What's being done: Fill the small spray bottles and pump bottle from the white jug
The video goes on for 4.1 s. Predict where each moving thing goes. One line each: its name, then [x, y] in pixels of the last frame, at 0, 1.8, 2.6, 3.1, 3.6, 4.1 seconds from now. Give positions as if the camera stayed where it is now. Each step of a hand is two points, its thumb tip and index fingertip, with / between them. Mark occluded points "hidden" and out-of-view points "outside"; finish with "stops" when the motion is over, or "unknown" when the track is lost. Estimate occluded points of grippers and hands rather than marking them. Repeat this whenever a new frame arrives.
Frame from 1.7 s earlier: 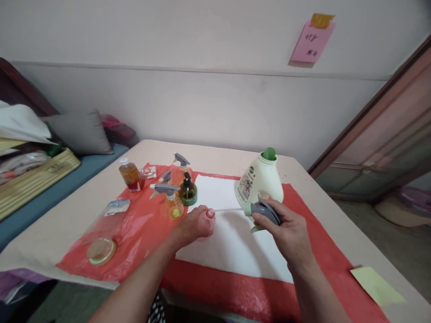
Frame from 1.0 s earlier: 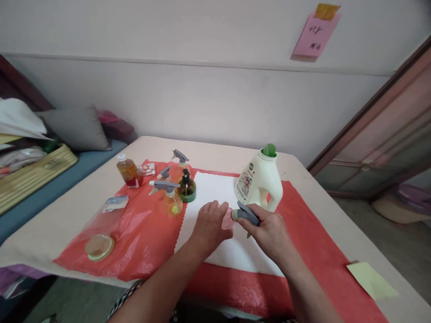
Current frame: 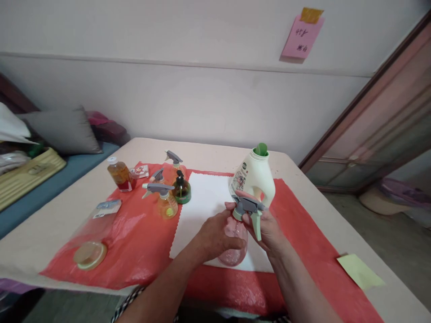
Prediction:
pink translucent spray bottle: [234, 242] [232, 230] [233, 228] [239, 228] [238, 224] [243, 217]
gray and green trigger spray head: [249, 206] [239, 198] [244, 195] [272, 195] [273, 194] [278, 192]
left hand: [244, 242]/[242, 219] [240, 231]/[234, 214] [242, 237]/[235, 199] [228, 207]/[248, 219] [224, 205]/[245, 214] [229, 203]/[238, 204]
right hand: [242, 215]/[237, 193] [233, 209]/[229, 199] [234, 205]/[234, 204] [256, 206]/[253, 195] [262, 206]/[251, 196] [266, 200]/[253, 194]

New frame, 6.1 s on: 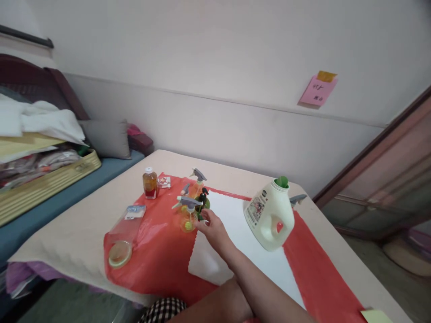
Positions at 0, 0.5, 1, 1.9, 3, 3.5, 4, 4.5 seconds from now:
yellow translucent spray bottle: [189, 221] [185, 230] [247, 234] [267, 297] [225, 227] [227, 231] stops
gray and green trigger spray head: [189, 204] [190, 204] [281, 218] [334, 229] [308, 253] hidden hidden hidden
white jug with green spout: [270, 215] [270, 215] [270, 215] [270, 215] [273, 213] [313, 211] [316, 273] [317, 267]
right hand: [193, 223]/[197, 212] [186, 214]/[187, 209] [268, 221]/[266, 222] [323, 238]/[301, 235] [278, 226]/[278, 225] [324, 225]/[325, 224] [311, 267]/[324, 264] [317, 262]/[318, 265]

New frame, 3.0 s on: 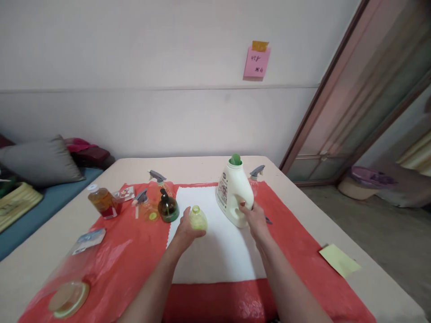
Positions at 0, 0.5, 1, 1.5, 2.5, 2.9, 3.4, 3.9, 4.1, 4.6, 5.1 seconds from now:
white jug with green spout: [234, 194] [258, 182] [268, 242] [268, 236] [258, 231] stops
left hand: [204, 230]/[193, 207] [215, 227]/[199, 206] [238, 229]/[235, 222] [218, 217]/[232, 219] [213, 216]/[231, 214] stops
right hand: [241, 205]/[242, 203] [268, 193]/[272, 190] [265, 236]/[276, 228] [266, 231]/[267, 233] [250, 228]/[251, 225] [247, 227]/[247, 222] [248, 228]/[243, 216] stops

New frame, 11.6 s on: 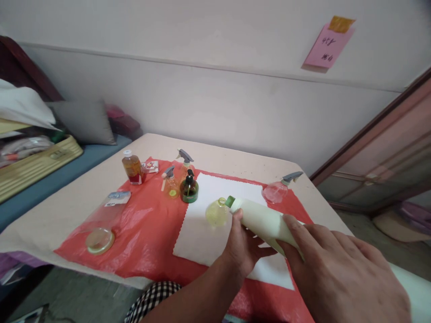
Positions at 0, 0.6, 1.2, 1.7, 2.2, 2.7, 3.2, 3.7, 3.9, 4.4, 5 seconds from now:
white jug with green spout: [298, 240] [298, 241] [298, 241] [299, 241] [299, 241] [296, 241] [299, 242] [302, 244] [300, 243] [299, 242] [297, 232]
left hand: [240, 209]/[263, 213] [240, 209]/[263, 213] [240, 209]/[264, 213] [240, 209]/[264, 214] [239, 209]/[263, 214] [239, 209]/[262, 213] [240, 208]/[260, 211] [242, 208]/[260, 211] [242, 209]/[261, 212] [241, 208]/[262, 211] [238, 198]/[250, 200]
right hand: [302, 243]/[287, 221] [301, 245]/[288, 222] [298, 245]/[286, 221] [298, 245]/[287, 222] [298, 245]/[285, 221] [297, 243]/[286, 221] [298, 241]/[289, 222] [293, 241]/[292, 226] [291, 241]/[290, 225] [298, 241]/[288, 224] [301, 231]/[313, 235]

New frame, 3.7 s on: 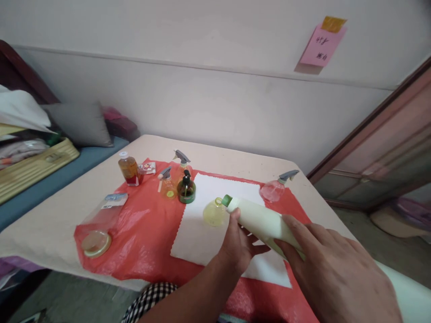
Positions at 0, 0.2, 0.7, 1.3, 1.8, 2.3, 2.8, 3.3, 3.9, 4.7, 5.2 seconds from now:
yellow translucent spray bottle: [214, 213] [214, 213] [214, 213] [214, 213] [214, 213] [214, 213] [214, 213] [224, 217] [240, 225] [241, 228] [249, 247]
gray and green trigger spray head: hidden hidden hidden hidden [295, 227] [295, 227] [283, 219] [329, 207] [397, 227] [283, 216] [294, 223]
white jug with green spout: [294, 241] [292, 241] [292, 240] [290, 230] [254, 189] [238, 190] stops
left hand: [238, 207]/[256, 210] [238, 208]/[257, 211] [237, 208]/[258, 210] [234, 197]/[247, 199] [203, 178]/[209, 181] [214, 182]/[213, 186] [216, 191]/[207, 188] unknown
right hand: [286, 239]/[286, 224] [284, 239]/[284, 223] [292, 239]/[282, 223] [295, 229]/[308, 233] [258, 197]/[265, 192] [245, 201]/[246, 204] [281, 217]/[285, 220] [305, 200]/[308, 205] [334, 209]/[328, 202] [251, 217]/[247, 207] [269, 229]/[257, 215]

